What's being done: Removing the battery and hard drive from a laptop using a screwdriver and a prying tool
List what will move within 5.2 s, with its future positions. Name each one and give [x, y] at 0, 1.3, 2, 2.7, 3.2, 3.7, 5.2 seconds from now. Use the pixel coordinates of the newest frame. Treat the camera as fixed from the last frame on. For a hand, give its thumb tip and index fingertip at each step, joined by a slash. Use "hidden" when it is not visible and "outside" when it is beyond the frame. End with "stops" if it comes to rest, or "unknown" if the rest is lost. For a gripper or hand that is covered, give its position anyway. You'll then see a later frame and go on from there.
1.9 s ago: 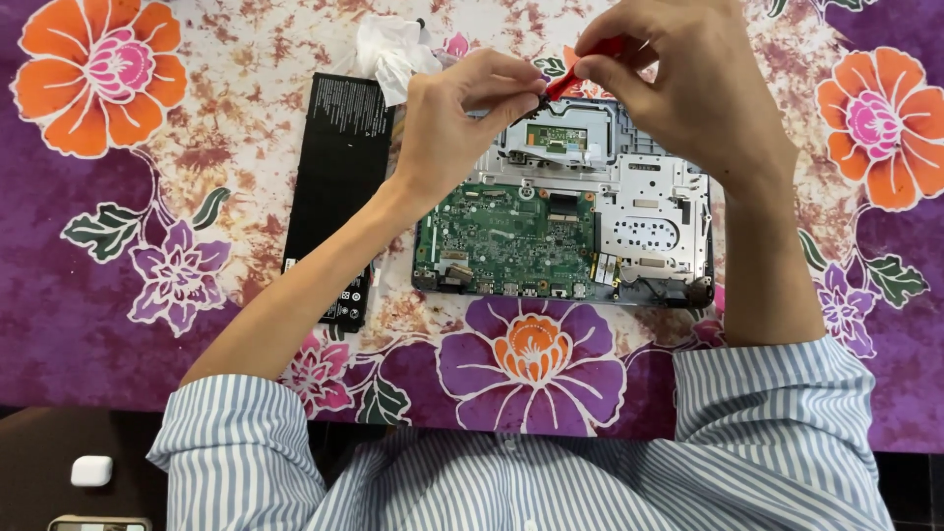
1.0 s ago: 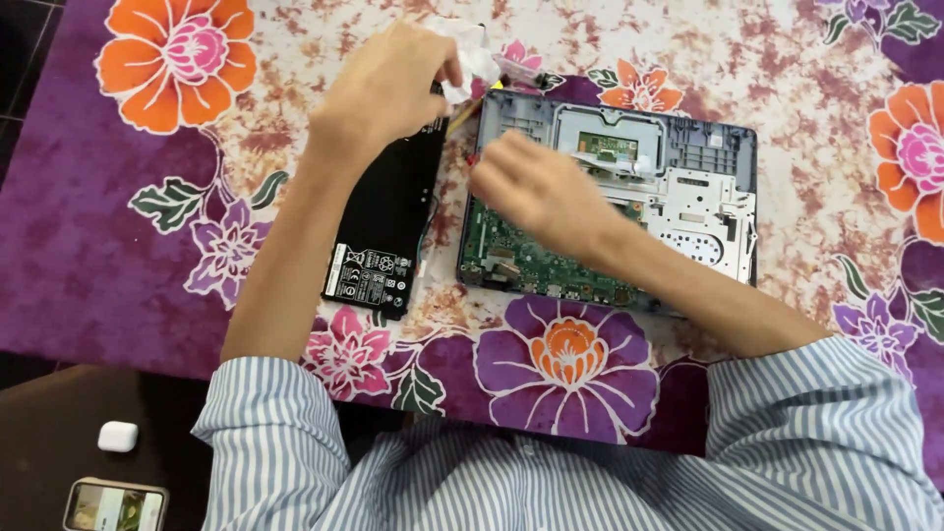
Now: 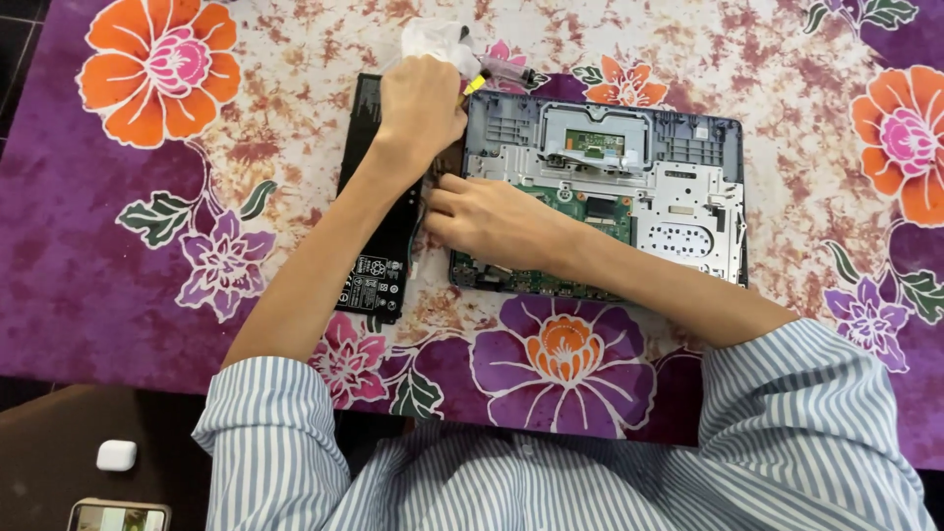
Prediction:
small wooden-handled brush: hidden [641, 73] [607, 81] [614, 80] [615, 81] [602, 94] [647, 77]
white flat ribbon cable: [580, 161] [580, 161] [597, 163] [598, 157] stops
left hand: [450, 106]/[437, 108] [533, 132]/[548, 132] [559, 173]/[544, 103] [561, 174]/[547, 91] [556, 171]/[548, 95] [555, 172]/[550, 98] [558, 154]/[557, 143]
right hand: [435, 227]/[449, 228] [635, 70]/[629, 72] [601, 86]/[595, 88] [606, 85]/[597, 88] [605, 84]/[600, 82] [597, 98]/[589, 95] [641, 81]/[631, 87]

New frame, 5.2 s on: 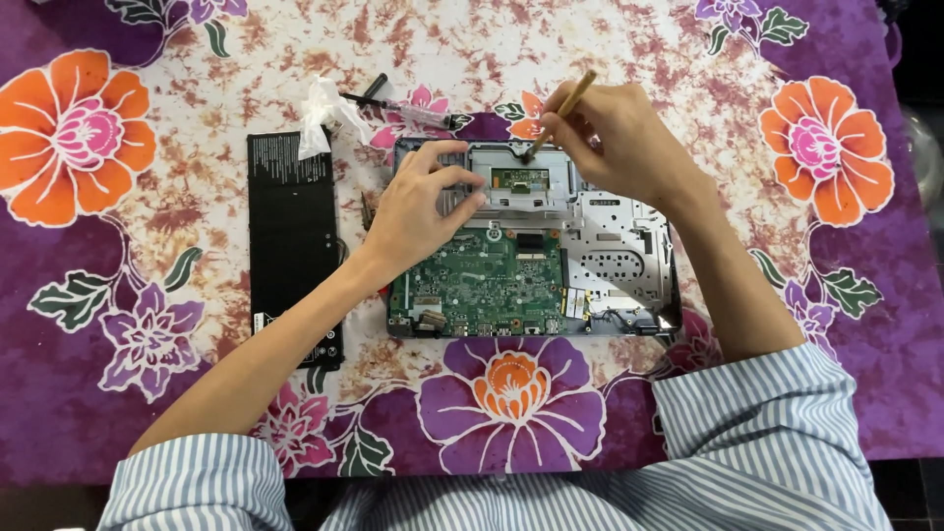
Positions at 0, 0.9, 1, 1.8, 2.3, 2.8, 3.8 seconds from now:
small wooden-handled brush: [559, 117] [583, 108] [583, 106] [581, 126] [591, 135] [604, 108] [582, 112]
right hand: [547, 125]/[540, 130] [572, 120]/[567, 129] [568, 119]/[567, 128] [568, 138]/[567, 151] [575, 146]/[574, 156] [590, 123]/[580, 124] [573, 123]/[573, 135]

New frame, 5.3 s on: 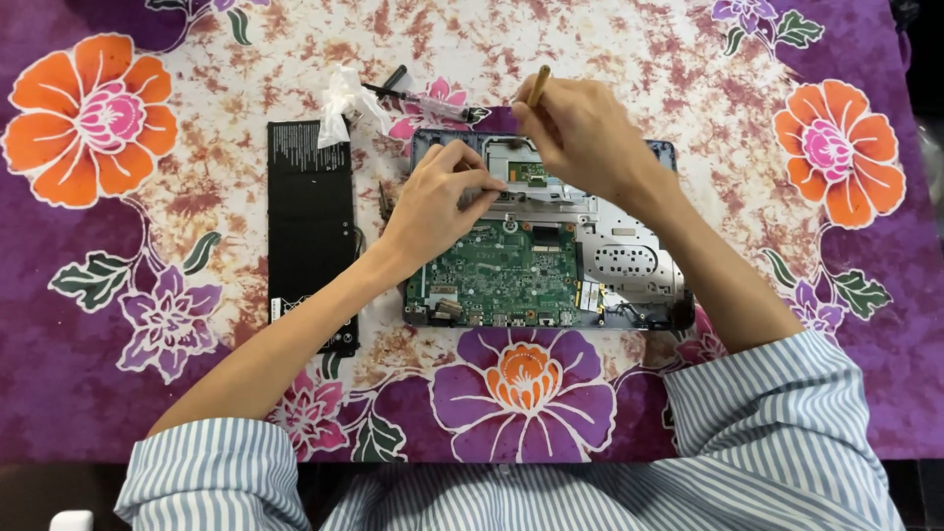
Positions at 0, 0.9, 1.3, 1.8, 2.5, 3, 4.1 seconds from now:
small wooden-handled brush: [534, 100] [529, 91] [559, 76] [562, 85] [585, 83] [592, 116] [608, 107]
right hand: [521, 113]/[520, 125] [520, 103]/[520, 119] [548, 83]/[544, 96] [550, 88]/[545, 102] [575, 89]/[573, 105] [581, 117]/[591, 145] [592, 108]/[593, 132]

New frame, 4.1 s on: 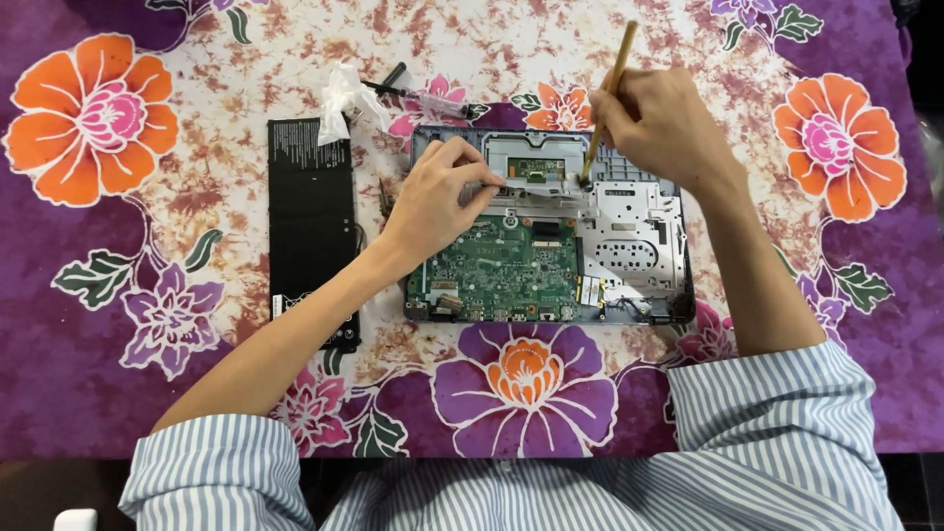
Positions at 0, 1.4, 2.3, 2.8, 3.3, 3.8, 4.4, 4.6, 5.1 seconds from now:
small wooden-handled brush: [608, 102] [543, 106] [529, 104] [573, 93] [596, 98] [600, 116] [596, 111] [593, 114] [560, 122]
left hand: [496, 188]/[500, 183] [496, 186]/[498, 183] [497, 188]/[499, 184] [496, 188]/[498, 184] [495, 187]/[499, 183] [500, 192]/[497, 187] [503, 201]/[501, 202] stops
right hand: [592, 103]/[593, 127] [529, 112]/[524, 121] [512, 108]/[512, 127] [557, 99]/[558, 113] [580, 101]/[590, 128] [582, 122]/[582, 140] [578, 115]/[573, 131] [575, 122]/[570, 136] [544, 129]/[541, 136]

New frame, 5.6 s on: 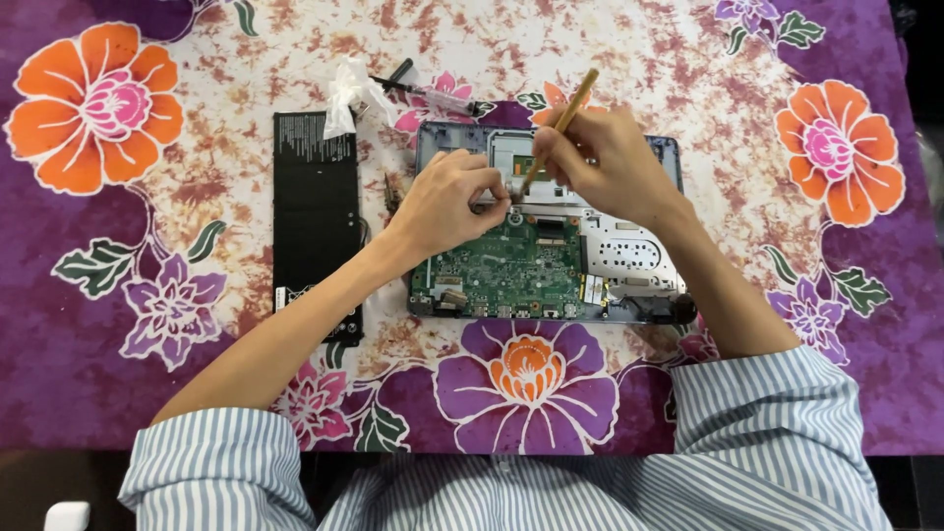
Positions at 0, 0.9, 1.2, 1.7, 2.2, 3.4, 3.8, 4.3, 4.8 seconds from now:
small wooden-handled brush: [556, 136] [549, 129] [546, 132] [560, 134] [569, 132] [588, 128] [602, 119] [603, 114] [580, 131]
right hand: [537, 137]/[532, 148] [529, 134]/[530, 146] [528, 140]/[527, 151] [545, 139]/[554, 159] [554, 142]/[564, 161] [572, 127]/[575, 150] [585, 118]/[586, 142] [586, 116]/[592, 142] [562, 135]/[559, 150]

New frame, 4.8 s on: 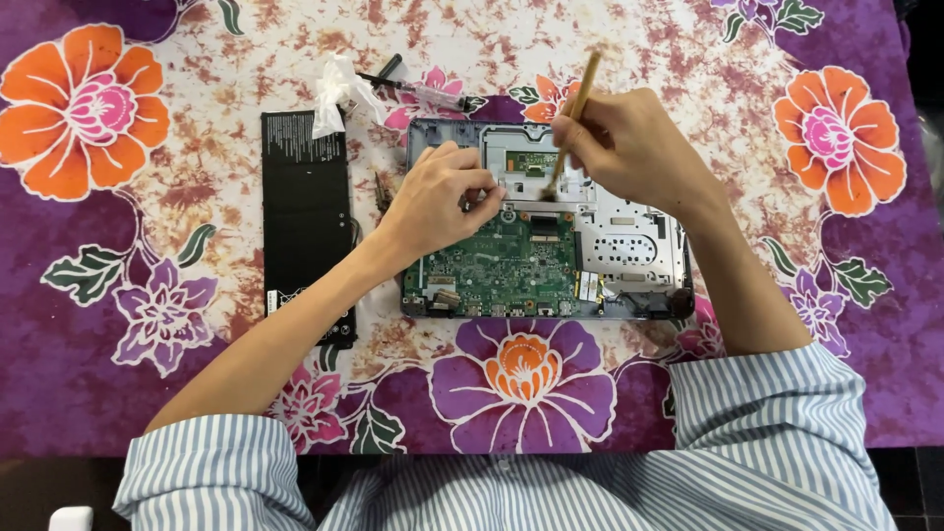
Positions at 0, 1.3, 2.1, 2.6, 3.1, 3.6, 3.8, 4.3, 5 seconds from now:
small wooden-handled brush: [571, 125] [561, 122] [567, 117] [563, 116] [559, 115] [558, 114] [556, 113] [569, 104] [596, 98]
right hand: [553, 130]/[550, 145] [541, 131]/[539, 136] [548, 124]/[547, 135] [546, 126]/[540, 129] [534, 121]/[532, 119] [540, 122]/[532, 126] [539, 124]/[532, 129] [553, 113]/[548, 119] [579, 98]/[577, 117]

